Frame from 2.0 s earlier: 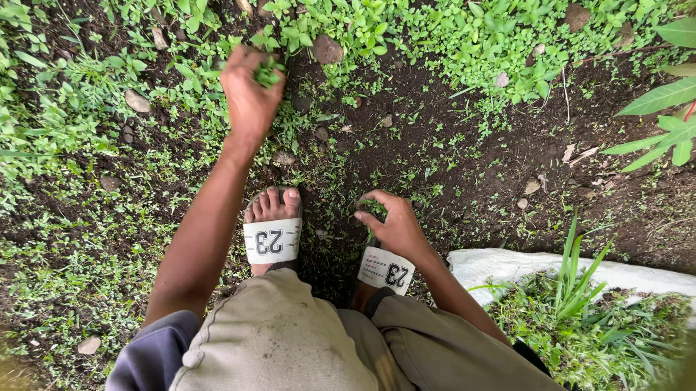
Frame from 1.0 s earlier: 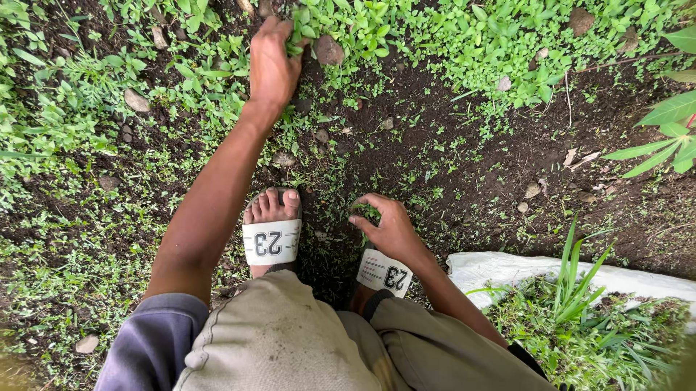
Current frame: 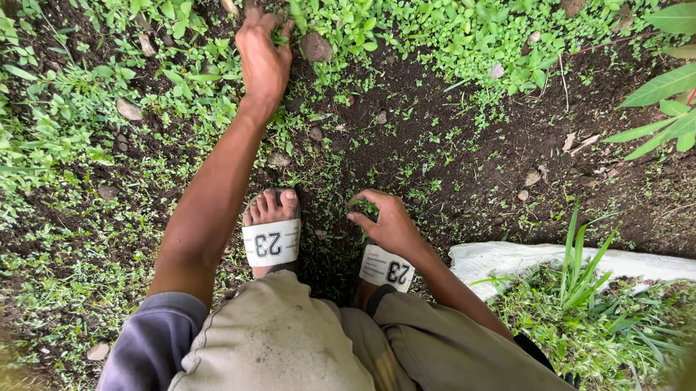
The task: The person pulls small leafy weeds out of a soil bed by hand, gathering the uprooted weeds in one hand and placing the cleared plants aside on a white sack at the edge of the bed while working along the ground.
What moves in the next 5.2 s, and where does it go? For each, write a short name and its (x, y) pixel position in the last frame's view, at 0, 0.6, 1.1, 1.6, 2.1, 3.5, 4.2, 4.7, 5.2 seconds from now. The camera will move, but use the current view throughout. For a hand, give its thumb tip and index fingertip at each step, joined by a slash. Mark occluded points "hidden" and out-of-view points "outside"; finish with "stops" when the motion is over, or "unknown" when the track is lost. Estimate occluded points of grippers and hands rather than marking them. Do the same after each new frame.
bunch of leafy weeds: (280, 37) (281, 43) (322, 120) (281, 48) (263, 80) (254, 113) (234, 73) (250, 107) (243, 78)
left hand: (281, 24)/(288, 12) (292, 48)/(276, 13) (308, 100)/(330, 95) (284, 44)/(280, 24) (270, 72)/(275, 60) (257, 105)/(263, 97) (240, 70)/(226, 60) (242, 99)/(254, 95) (248, 70)/(240, 48)

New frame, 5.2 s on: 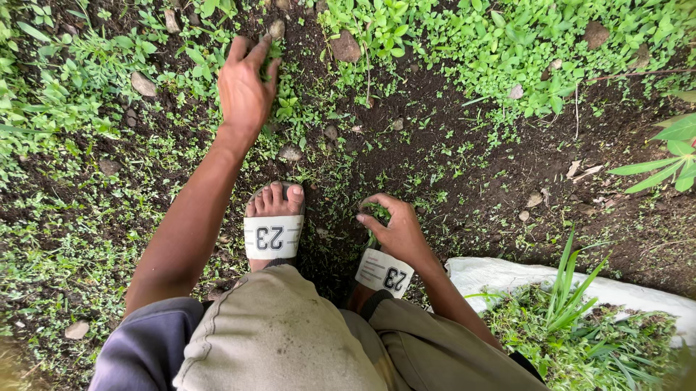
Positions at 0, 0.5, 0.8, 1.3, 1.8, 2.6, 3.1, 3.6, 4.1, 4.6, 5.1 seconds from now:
bunch of leafy weeds: (265, 67) (334, 152) (413, 188) hidden hidden hidden hidden hidden hidden hidden hidden
bunch of small weeds: (375, 213) (384, 205) (409, 194) (543, 321) hidden hidden hidden hidden hidden hidden hidden
bunch of leafy weeds: hidden hidden hidden hidden hidden hidden hidden hidden hidden (328, 97) (356, 68)
left hand: (271, 60)/(266, 37) (343, 143)/(350, 143) (424, 207)/(418, 176) (366, 97)/(328, 70) (349, 81)/(354, 69) (376, 128)/(382, 106) (336, 61)/(351, 44) outside (332, 52)/(345, 42) (318, 102)/(326, 100) (367, 69)/(359, 35)
right hand: (359, 217)/(362, 205) (373, 202)/(371, 199) (413, 183)/(396, 173) (552, 311)/(539, 299) (500, 227)/(510, 218) (484, 238)/(479, 254) (502, 282)/(521, 261) (461, 255)/(476, 225) (396, 234)/(403, 203) (383, 234)/(389, 203) (383, 235)/(390, 204)

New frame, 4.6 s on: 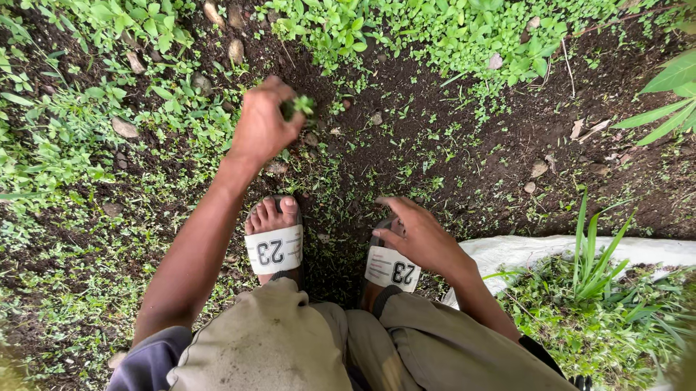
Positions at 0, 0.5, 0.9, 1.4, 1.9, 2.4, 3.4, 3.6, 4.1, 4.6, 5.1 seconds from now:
bunch of leafy weeds: (299, 106) (321, 71) (328, 76) (321, 128) (336, 134) (341, 99) (357, 96) (363, 136) (294, 121) (336, 156) (306, 140)
left hand: (290, 113)/(298, 109) (333, 70)/(317, 37) (315, 73)/(326, 74) (311, 131)/(317, 127) (325, 129)/(346, 120) (333, 105)/(347, 78) (338, 97)/(362, 88) (357, 141)/(368, 140) (318, 122)/(317, 122) (356, 167)/(352, 160) (332, 144)/(325, 150)
right hand: (375, 234)/(379, 201) (375, 235)/(379, 202) (374, 237)/(375, 203) (375, 235)/(378, 201) (377, 235)/(379, 201) (377, 237)/(379, 202) (374, 238)/(375, 205) (379, 228)/(382, 197) (381, 105)/(386, 91) (402, 122)/(410, 106) (412, 126)/(410, 123)

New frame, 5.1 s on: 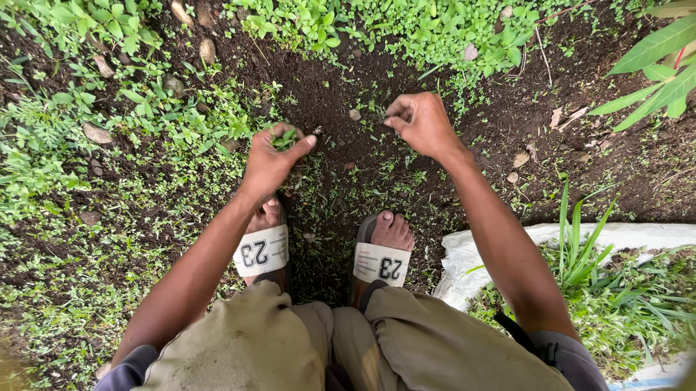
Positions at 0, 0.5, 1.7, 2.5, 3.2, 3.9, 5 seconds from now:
bunch of leafy weeds: (284, 139) (234, 128) (244, 136) (215, 183) (226, 152) (217, 180) (227, 174)
left hand: (311, 142)/(304, 148) (262, 123)/(250, 126) (252, 142)/(246, 101) (219, 186)/(217, 172) (232, 148)/(214, 122) (222, 179)/(215, 158) (220, 177)/(225, 164)
right hand: (392, 121)/(389, 117) (357, 114)/(353, 100) (373, 130)/(369, 124) (281, 112)/(282, 110) (272, 134)/(267, 126) (259, 150)/(254, 138) (264, 155)/(261, 155)

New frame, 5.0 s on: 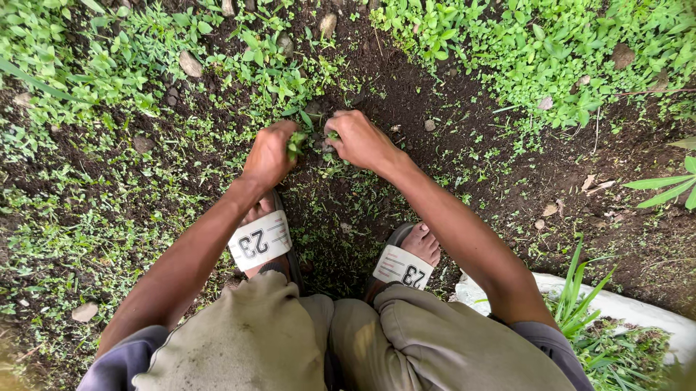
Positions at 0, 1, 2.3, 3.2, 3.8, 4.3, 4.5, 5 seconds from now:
bunch of leafy weeds: (295, 143) (291, 120) (266, 129) (270, 119) (277, 102) (288, 98) (290, 89) (211, 97)
bunch of small weeds: (332, 135) (320, 94) (324, 78) (306, 89) (312, 69) (308, 87) (307, 93) (294, 103)
left hand: (287, 144)/(297, 132) (281, 134)/(298, 93) (274, 120)/(278, 107) (272, 118)/(272, 96) (272, 114)/(290, 91) (270, 85)/(287, 71) (264, 85)/(286, 71) (220, 92)/(220, 82)
right hand: (333, 136)/(330, 135) (320, 98)/(324, 79) (319, 84)/(320, 75) (307, 100)/(314, 86) (314, 78)/(318, 75) (315, 60)/(305, 58) (312, 92)/(308, 97) (296, 112)/(298, 94)

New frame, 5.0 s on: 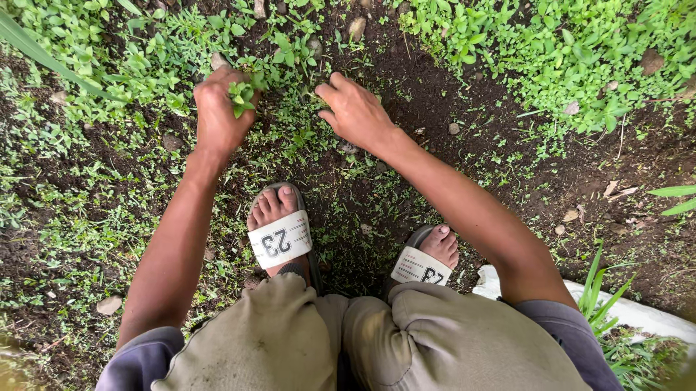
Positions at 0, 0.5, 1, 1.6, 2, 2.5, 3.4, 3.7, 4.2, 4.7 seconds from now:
bunch of leafy weeds: (241, 98) (303, 60) (310, 108) (290, 95) (292, 110) (248, 69) (267, 74) (274, 74) (283, 110) (270, 131)
bunch of small weeds: (321, 104) (319, 123) (368, 134) (384, 128) (381, 129) (383, 130) (381, 130) (385, 128) (378, 129) (340, 119)
left hand: (250, 93)/(251, 83) (297, 68)/(298, 40) (300, 103)/(320, 92) (290, 98)/(294, 73) (283, 118)/(301, 103) (255, 73)/(239, 50) (272, 80)/(265, 60) (263, 77)/(278, 64) (284, 117)/(284, 87) (271, 139)/(281, 118)
right hand: (323, 113)/(325, 96) (327, 133)/(335, 131) (354, 137)/(355, 133) (369, 134)/(374, 126) (367, 134)/(371, 127) (368, 134)/(374, 125) (364, 134)/(369, 126) (370, 134)/(376, 125) (364, 133)/(368, 127) (332, 131)/(333, 122)

